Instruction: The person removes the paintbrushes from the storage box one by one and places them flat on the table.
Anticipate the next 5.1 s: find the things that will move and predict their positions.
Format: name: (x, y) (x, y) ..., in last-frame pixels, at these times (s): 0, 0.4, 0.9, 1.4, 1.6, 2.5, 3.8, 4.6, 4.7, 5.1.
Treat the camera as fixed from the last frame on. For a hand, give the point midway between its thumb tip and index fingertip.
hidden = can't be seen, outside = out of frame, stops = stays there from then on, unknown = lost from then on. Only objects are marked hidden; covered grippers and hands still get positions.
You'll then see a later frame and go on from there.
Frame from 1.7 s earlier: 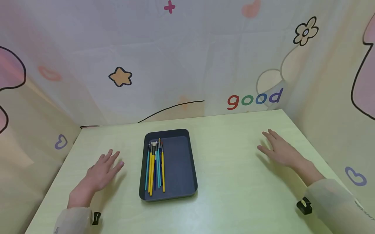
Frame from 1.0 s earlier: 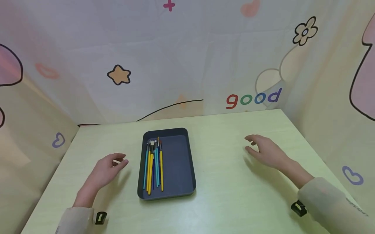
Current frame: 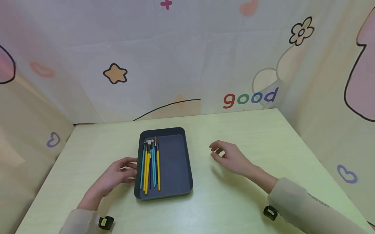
yellow paintbrush with brown bristles: (158, 165) (158, 165) (158, 165) (158, 165) (158, 165) (155, 165) (149, 163) (148, 163) (149, 163) (152, 164)
right hand: (211, 150) (201, 148) (187, 146) (174, 151) (171, 154) (162, 154) (152, 157) stops

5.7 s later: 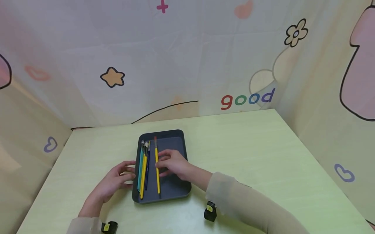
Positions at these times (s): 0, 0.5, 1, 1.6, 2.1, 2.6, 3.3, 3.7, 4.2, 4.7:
yellow paintbrush with brown bristles: (157, 165) (170, 163) (181, 160) (192, 160) (193, 162) (193, 163) (194, 161) stops
right hand: (160, 158) (172, 156) (182, 153) (193, 154) (194, 156) (195, 157) (195, 156) (195, 155) (192, 152) (184, 153)

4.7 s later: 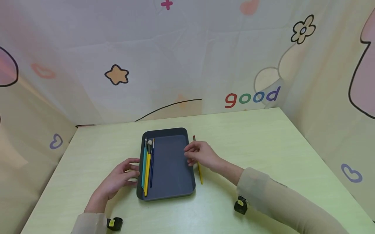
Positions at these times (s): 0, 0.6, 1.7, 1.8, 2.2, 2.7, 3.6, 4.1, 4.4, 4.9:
right hand: (187, 151) (175, 153) (158, 158) (156, 158) (154, 159) (151, 160) (151, 160) (152, 161) (153, 160) (156, 158)

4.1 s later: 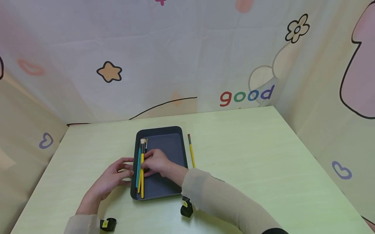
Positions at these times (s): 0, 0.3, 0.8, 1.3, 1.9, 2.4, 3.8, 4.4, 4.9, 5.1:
thick yellow paintbrush with wide white bristles: (142, 168) (145, 168) (147, 168) (155, 165) (167, 165) (178, 162) (204, 158) stops
right hand: (147, 160) (148, 160) (151, 158) (158, 154) (169, 154) (179, 152) (203, 148) stops

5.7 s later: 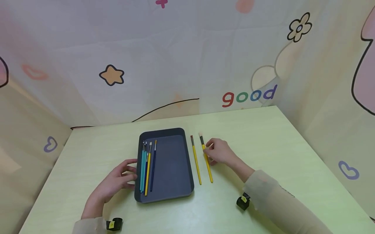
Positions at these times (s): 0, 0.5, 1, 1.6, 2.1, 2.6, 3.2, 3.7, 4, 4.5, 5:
dark blue paintbrush with orange tip: (154, 166) (154, 166) (154, 166) (154, 166) (154, 166) (151, 166) (145, 168) (143, 167) (143, 168) (145, 168) (149, 168)
right hand: (205, 147) (195, 141) (182, 144) (170, 150) (163, 155) (157, 159) (151, 161) (147, 162) (147, 163) (149, 162) (152, 161)

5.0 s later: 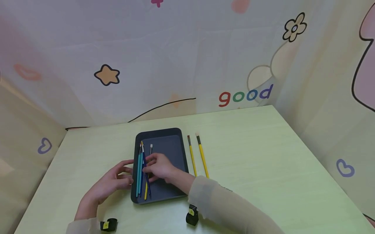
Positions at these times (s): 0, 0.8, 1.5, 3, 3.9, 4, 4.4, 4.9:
dark blue paintbrush with orange tip: (146, 168) (154, 165) (168, 164) (209, 155) (214, 154) stops
right hand: (149, 162) (155, 157) (169, 157) (207, 147) (212, 149) stops

